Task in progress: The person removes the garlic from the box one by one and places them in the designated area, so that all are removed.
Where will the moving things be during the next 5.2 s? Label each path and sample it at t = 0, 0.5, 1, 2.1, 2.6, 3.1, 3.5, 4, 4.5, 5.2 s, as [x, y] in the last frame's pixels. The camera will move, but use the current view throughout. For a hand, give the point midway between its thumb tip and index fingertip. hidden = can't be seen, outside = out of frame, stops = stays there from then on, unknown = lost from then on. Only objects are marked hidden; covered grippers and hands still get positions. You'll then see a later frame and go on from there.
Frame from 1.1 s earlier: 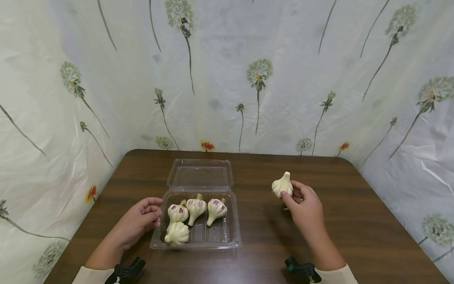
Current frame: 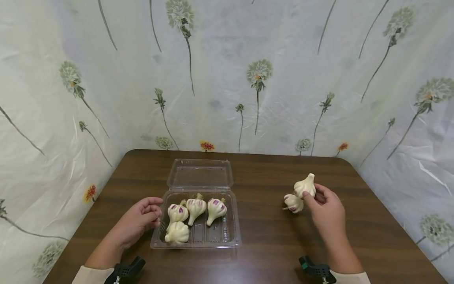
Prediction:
cream garlic bulb: [304, 187] [311, 188] [318, 188] [312, 199] [311, 201] [311, 201] [311, 201] [313, 203] [312, 209] [315, 208]
right hand: [314, 185] [319, 186] [325, 188] [320, 196] [320, 197] [321, 198] [321, 197] [323, 196] [325, 196] [329, 193]

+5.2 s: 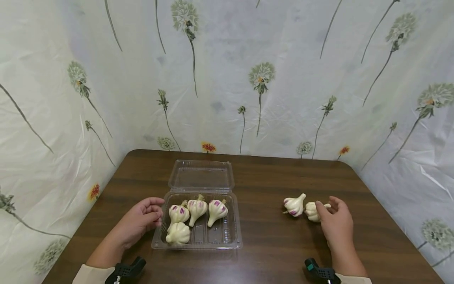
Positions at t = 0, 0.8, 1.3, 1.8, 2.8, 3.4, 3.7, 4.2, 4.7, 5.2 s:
right hand: [330, 196] [315, 190] [283, 195] [263, 197] [234, 198] [224, 198] [221, 199] [219, 204] [222, 206] [223, 205]

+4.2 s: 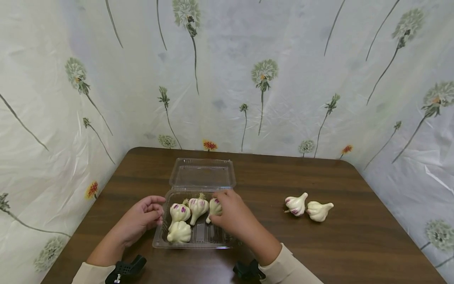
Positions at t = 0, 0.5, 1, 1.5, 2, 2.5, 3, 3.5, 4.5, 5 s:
purple-streaked garlic bulb: [216, 208] [215, 209] [214, 209] [215, 207] [214, 207] [213, 207] [212, 207] [215, 203] [233, 199] [245, 199]
right hand: [220, 203] [223, 205] [224, 205] [224, 205] [224, 204] [224, 204] [224, 204] [229, 199] [248, 196] [258, 195]

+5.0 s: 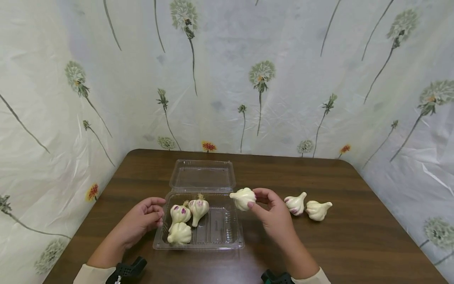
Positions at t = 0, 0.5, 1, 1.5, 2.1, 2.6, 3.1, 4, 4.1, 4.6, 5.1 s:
purple-streaked garlic bulb: [244, 199] [253, 197] [268, 195] [280, 195] [296, 198] [306, 199] [319, 199] [341, 203] [342, 204] [351, 209] [346, 214]
right hand: [257, 195] [267, 193] [280, 192] [293, 192] [308, 193] [318, 195] [331, 196] [351, 200] [352, 201] [360, 207] [357, 210]

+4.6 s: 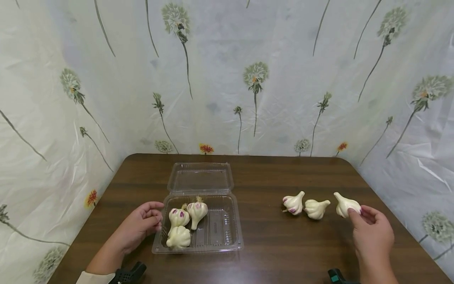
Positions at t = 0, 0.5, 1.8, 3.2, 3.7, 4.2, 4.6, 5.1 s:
purple-streaked garlic bulb: [348, 207] [344, 212] [338, 213] stops
right hand: [357, 204] [354, 207] [349, 206] [332, 198] [295, 204] [262, 211] [239, 213] [218, 214]

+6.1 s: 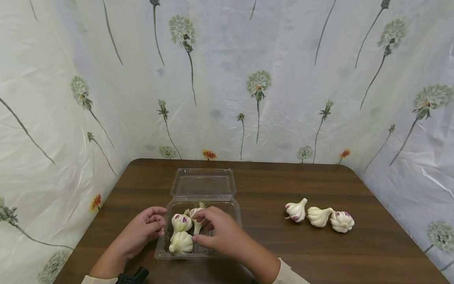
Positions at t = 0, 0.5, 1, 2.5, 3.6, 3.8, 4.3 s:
purple-streaked garlic bulb: [196, 215] [196, 215] [200, 213] [206, 216] [212, 218] stops
right hand: [202, 226] [194, 228] [190, 231] [192, 238] [190, 236] stops

